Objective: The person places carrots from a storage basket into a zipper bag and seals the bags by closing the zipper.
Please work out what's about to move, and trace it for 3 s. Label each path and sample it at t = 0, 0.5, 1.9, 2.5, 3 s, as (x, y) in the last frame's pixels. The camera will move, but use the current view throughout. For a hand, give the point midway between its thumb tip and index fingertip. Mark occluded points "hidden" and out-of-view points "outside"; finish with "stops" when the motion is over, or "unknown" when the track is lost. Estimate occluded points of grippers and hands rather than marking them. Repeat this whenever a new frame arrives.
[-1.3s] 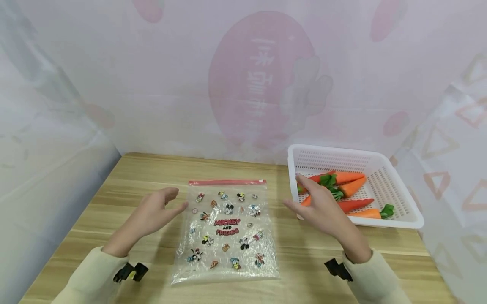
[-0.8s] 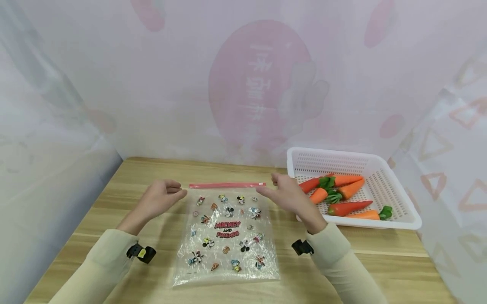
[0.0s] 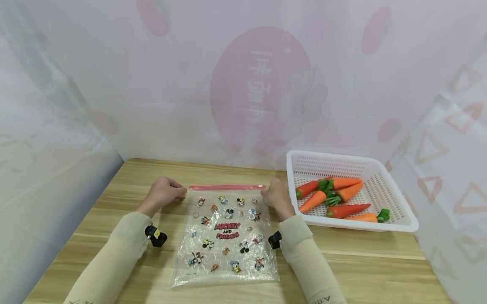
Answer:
clear Mickey zipper bag with red zip: (227, 235) (229, 237) (219, 223) (220, 211) (221, 207)
left hand: (180, 190) (185, 194) (175, 176) (171, 166) (170, 161)
right hand: (258, 192) (259, 193) (254, 174) (256, 163) (261, 157)

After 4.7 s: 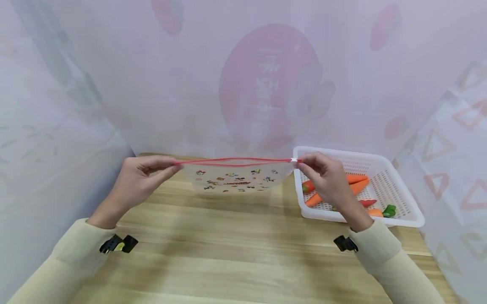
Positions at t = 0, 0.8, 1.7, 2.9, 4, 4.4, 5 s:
clear Mickey zipper bag with red zip: (235, 176) (230, 200) (237, 213) (239, 212) (242, 209) (238, 214) (232, 219)
left hand: (173, 169) (166, 211) (209, 227) (223, 229) (231, 223) (225, 216) (213, 211)
right hand: (291, 167) (282, 208) (279, 221) (276, 220) (250, 232) (254, 231) (265, 226)

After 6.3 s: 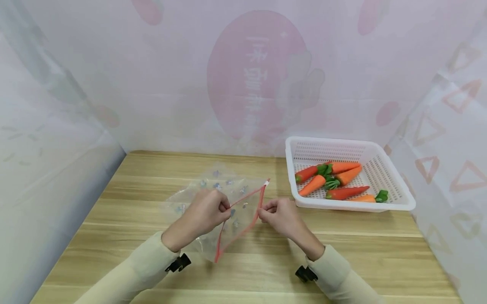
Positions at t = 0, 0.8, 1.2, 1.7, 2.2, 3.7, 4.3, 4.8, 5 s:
left hand: (224, 212) (217, 202) (201, 199) (193, 204) (215, 212) stops
right hand: (252, 213) (248, 219) (258, 221) (262, 219) (254, 217) (297, 196) (302, 188) (298, 190) (296, 191)

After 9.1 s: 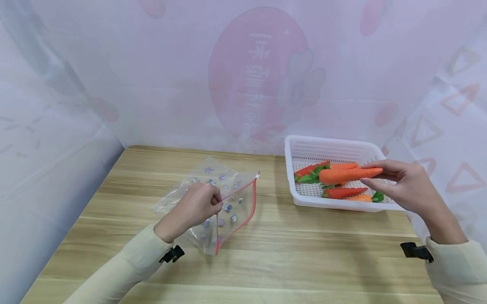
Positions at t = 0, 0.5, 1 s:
orange toy carrot with green leaves: (345, 175) (330, 181) (305, 191)
right hand: (358, 177) (345, 183) (318, 193)

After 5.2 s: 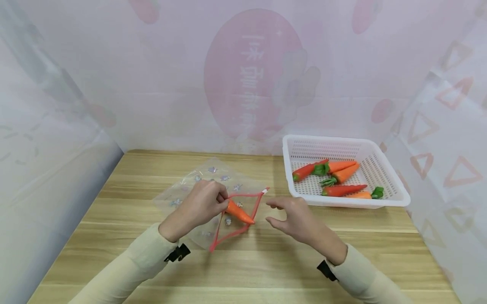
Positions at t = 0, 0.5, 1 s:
right hand: (260, 211) (278, 203) (298, 188)

